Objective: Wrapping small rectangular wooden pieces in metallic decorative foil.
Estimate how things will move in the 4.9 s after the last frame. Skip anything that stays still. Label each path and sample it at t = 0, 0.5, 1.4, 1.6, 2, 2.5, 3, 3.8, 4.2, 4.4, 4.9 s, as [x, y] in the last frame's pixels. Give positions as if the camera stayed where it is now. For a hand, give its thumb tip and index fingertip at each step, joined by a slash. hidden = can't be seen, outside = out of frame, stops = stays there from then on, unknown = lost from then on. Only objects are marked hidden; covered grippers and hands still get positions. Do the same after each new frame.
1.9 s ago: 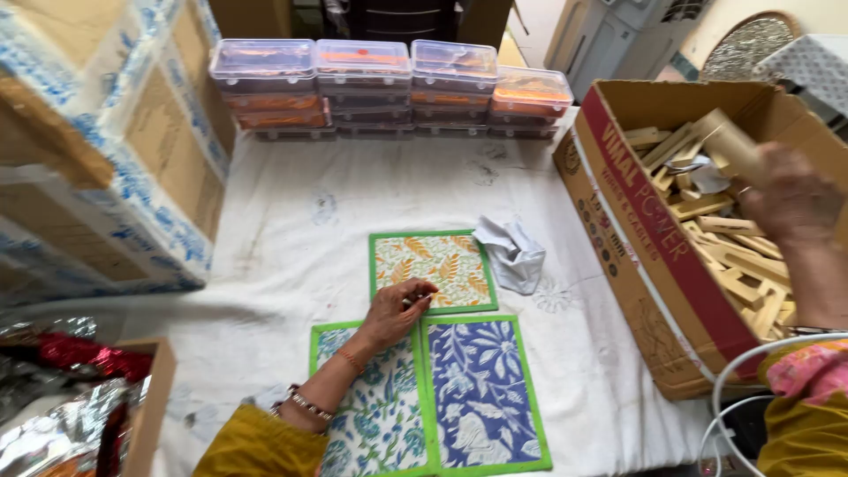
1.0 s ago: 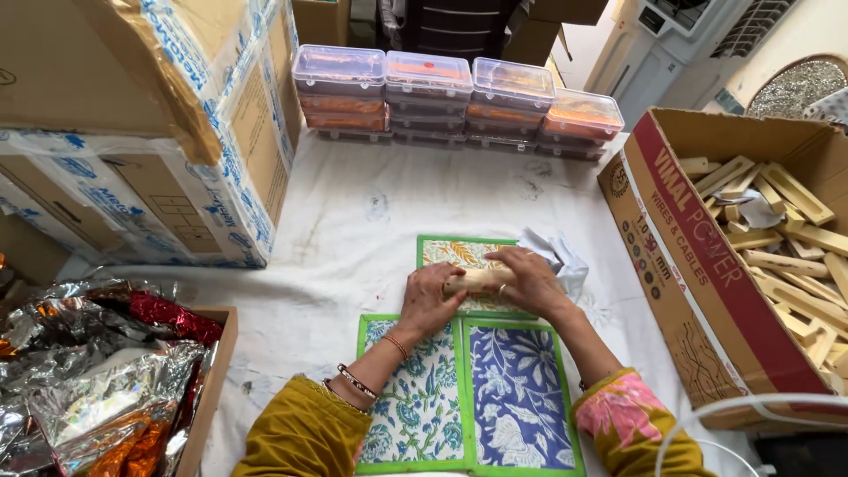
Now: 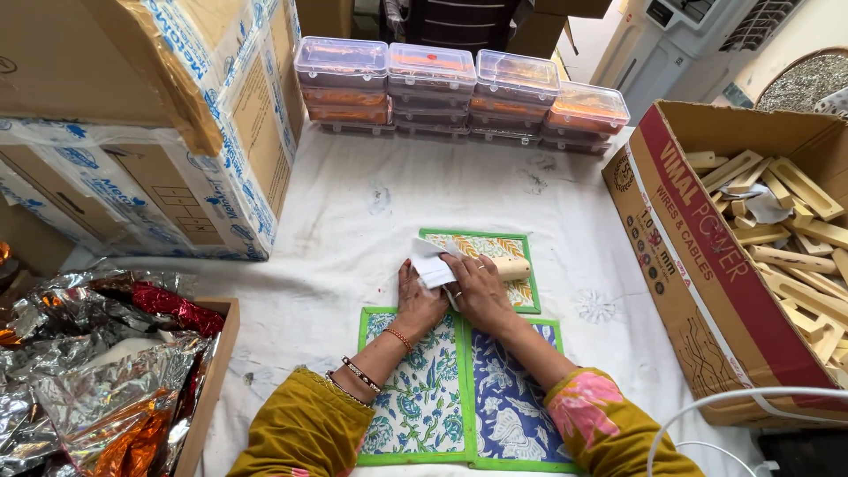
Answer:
pale wooden piece: [496, 266] [483, 268] [453, 265] [450, 259] [446, 256] [447, 259] [447, 256] [446, 257] [448, 257] [450, 257] [459, 259]
pale wooden piece: [498, 274] [484, 276] [462, 276] [461, 271] [457, 267] [457, 269] [458, 267] [457, 268] [458, 268] [460, 270] [467, 274]
small white cloth: [435, 265] [532, 248] [471, 256] [473, 255] [471, 254] [472, 259] [473, 256] [473, 256] [475, 254] stops
left hand: [449, 287]/[444, 262] [457, 288]/[450, 266] [509, 405]/[527, 379] outside outside outside outside outside unknown
right hand: [444, 278]/[448, 255] [540, 259]/[537, 247] [480, 271]/[477, 256] [480, 266]/[477, 250] [478, 262]/[474, 247] [477, 262]/[473, 247] [477, 262]/[473, 248] [478, 264]/[474, 248] [481, 263]/[475, 247] [482, 264]/[477, 249] [488, 266]/[484, 250]

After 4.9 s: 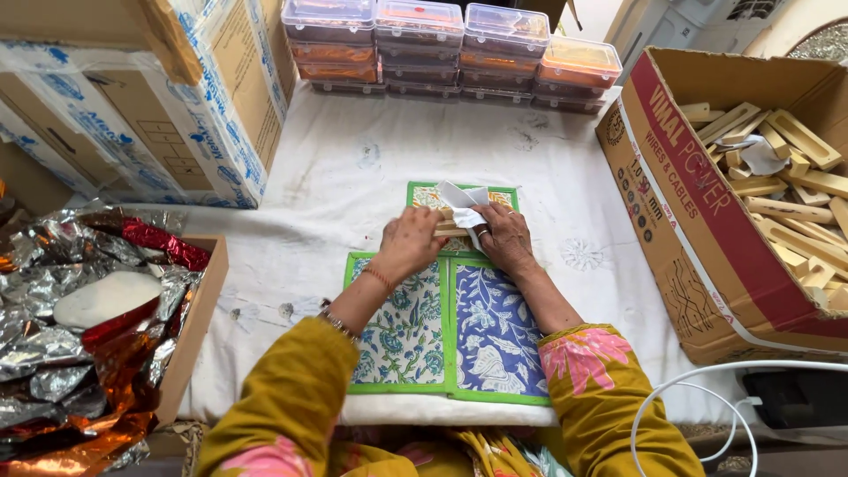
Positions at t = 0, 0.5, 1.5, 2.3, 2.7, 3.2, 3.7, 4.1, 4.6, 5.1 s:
pale wooden piece: [454, 231] [468, 230] [497, 223] [480, 226] [472, 227] [491, 231] [471, 228] [466, 238] [490, 230] [478, 238]
small white cloth: [465, 208] [504, 187] [440, 218] [451, 215] [511, 196] [455, 215] [508, 193] [479, 207] [443, 225] [508, 201]
left hand: [451, 245]/[446, 225] [458, 249]/[450, 219] [448, 236]/[443, 227] [458, 248]/[448, 232] [445, 228]/[432, 215] [461, 241]/[454, 232] [452, 240]/[451, 207] [440, 237]/[456, 209] [463, 256]/[454, 221] [455, 233]/[454, 226]
right hand: [476, 223]/[473, 209] [511, 208]/[511, 191] [452, 239]/[450, 214] [466, 233]/[460, 213] [519, 219]/[517, 201] [466, 233]/[469, 219] [509, 209]/[515, 198] [492, 223]/[488, 209] [467, 234]/[465, 213] [521, 218]/[517, 204]

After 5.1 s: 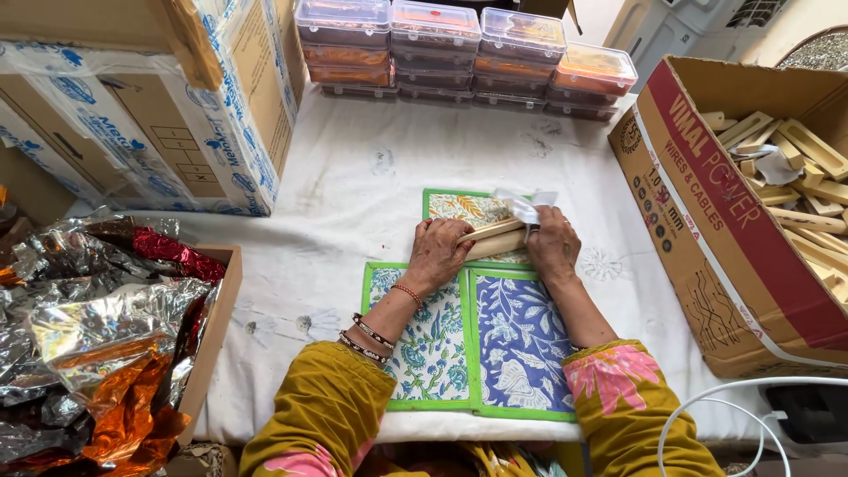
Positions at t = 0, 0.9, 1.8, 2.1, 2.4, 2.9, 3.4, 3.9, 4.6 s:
pale wooden piece: [490, 229] [478, 215] [473, 207] [473, 207] [473, 207] [474, 208] [474, 209] [490, 218] [484, 230]
pale wooden piece: [496, 245] [496, 249] [484, 236] [479, 237] [474, 237] [480, 234] [487, 230] [502, 231] [484, 239]
small white cloth: [525, 207] [534, 202] [523, 207] [470, 226] [491, 216] [477, 221] [521, 206] [568, 191] [562, 212]
left hand: [473, 240]/[471, 233] [465, 236]/[461, 218] [472, 251]/[458, 230] [470, 250]/[457, 220] [469, 253]/[460, 225] [467, 246]/[465, 237] [466, 241]/[458, 233] [470, 245]/[473, 234] [463, 239]/[476, 226]
right hand: [538, 224]/[534, 210] [546, 224]/[545, 206] [532, 227]/[529, 214] [485, 237]/[485, 216] [499, 233]/[500, 219] [494, 232]/[493, 215] [525, 224]/[529, 220] [565, 209]/[569, 212] [488, 244]/[500, 215]

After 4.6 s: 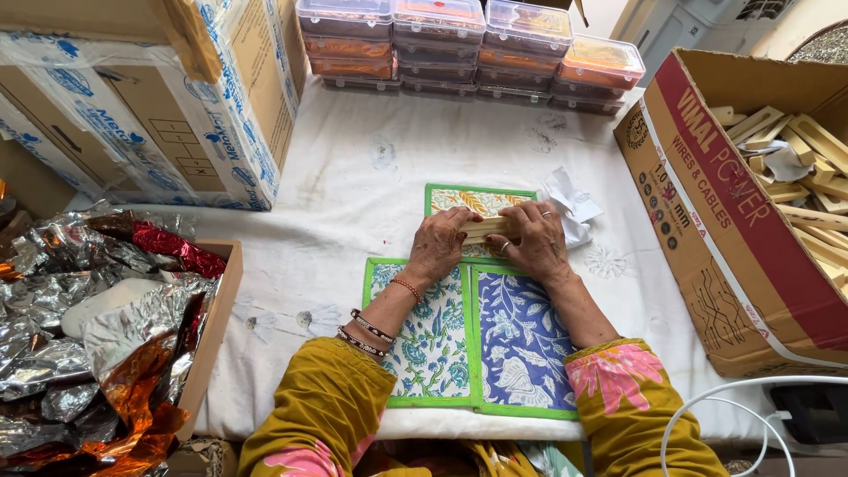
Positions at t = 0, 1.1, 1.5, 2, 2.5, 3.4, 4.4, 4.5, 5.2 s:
pale wooden piece: [486, 225] [488, 221] [488, 219] [486, 222] [487, 216] [500, 229] [498, 240] stops
red and silver foil sheet: hidden hidden hidden hidden [86, 326] [86, 326] [104, 317] [107, 312] [286, 251]
left hand: [465, 234]/[479, 221] [470, 233]/[472, 219] [467, 233]/[473, 211] [467, 238]/[468, 211] [467, 233]/[471, 208] [477, 241]/[482, 226] [97, 353]/[64, 339] [97, 338]/[79, 329] [329, 279]/[323, 285]

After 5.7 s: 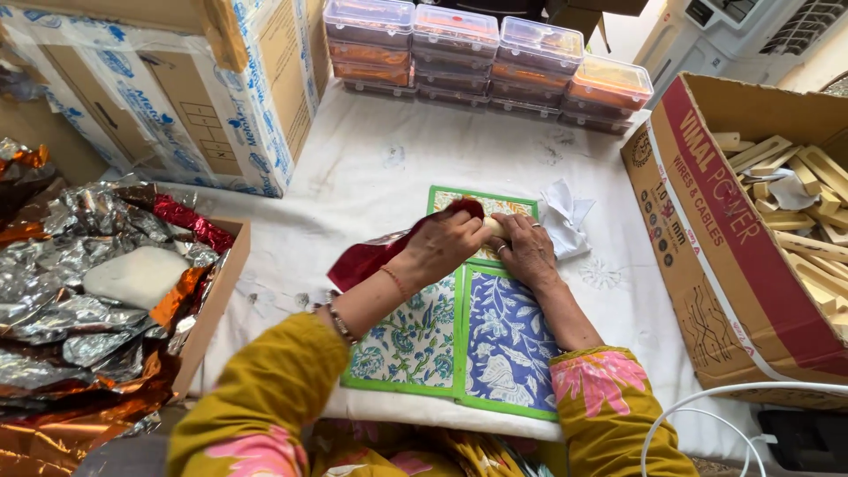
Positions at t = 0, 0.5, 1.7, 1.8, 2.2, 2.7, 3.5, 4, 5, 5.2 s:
pale wooden piece: [493, 227] [495, 218] [533, 213] [533, 213] [534, 215] [482, 227] [517, 217] [526, 204] [518, 212] [517, 210]
pale wooden piece: [492, 232] [493, 223] [529, 217] [529, 217] [530, 218] [481, 232] [513, 220] [522, 206] [513, 216] [513, 214]
red and silver foil sheet: [391, 246] [399, 249] [458, 260] [466, 271] [466, 287] [462, 276] [468, 263] [470, 245] [478, 227] [479, 227]
left hand: [473, 238]/[476, 237] [466, 238]/[476, 217] [442, 218]/[428, 180] [449, 228]/[443, 191] [460, 249]/[466, 249] [454, 241]/[433, 216] [476, 272]/[463, 241] [487, 259]/[472, 217] [441, 248]/[439, 212] [479, 265]/[482, 241]
right hand: [491, 242]/[494, 215] [502, 237]/[515, 216] [535, 232]/[555, 219] [535, 232]/[555, 219] [535, 233]/[556, 221] [498, 240]/[509, 218] [521, 237]/[540, 220] [527, 224]/[545, 212] [519, 232]/[539, 215] [520, 232]/[540, 214]

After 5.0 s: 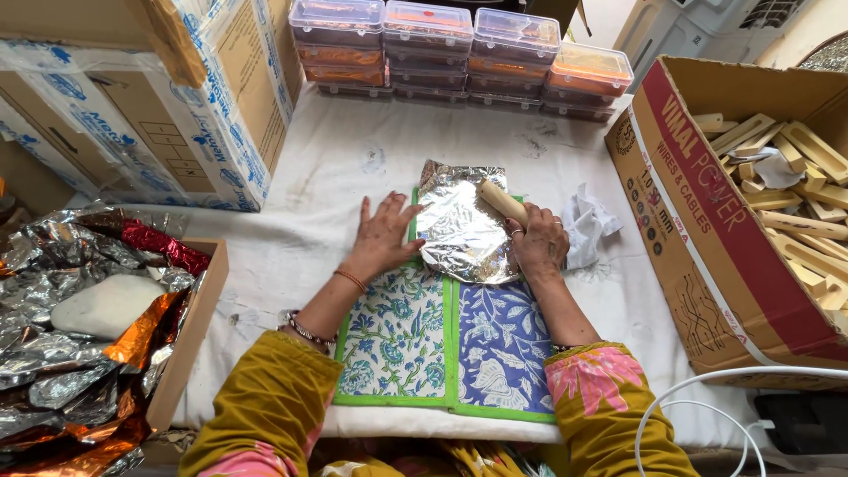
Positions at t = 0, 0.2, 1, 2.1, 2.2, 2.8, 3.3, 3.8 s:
pale wooden piece: [505, 204] [504, 203] [483, 199] [470, 235] [473, 236] [471, 230] hidden hidden
pale wooden piece: [501, 208] [500, 207] [481, 204] [470, 240] [473, 241] hidden hidden hidden
red and silver foil sheet: [465, 223] [466, 223] [462, 205] [461, 204] [461, 201] stops
left hand: [429, 245]/[425, 209] [469, 261]/[470, 236] [459, 216]/[439, 179] [457, 258]/[467, 241] [458, 250]/[462, 238] [460, 246]/[457, 229] [439, 209]/[439, 204] [464, 242]/[465, 226]
right hand: [507, 224]/[526, 205] [508, 224]/[527, 205] [495, 220]/[510, 196] [484, 245]/[477, 224] [483, 243]/[476, 225] [486, 246]/[485, 222] [484, 239]/[483, 225] [486, 235]/[483, 221]

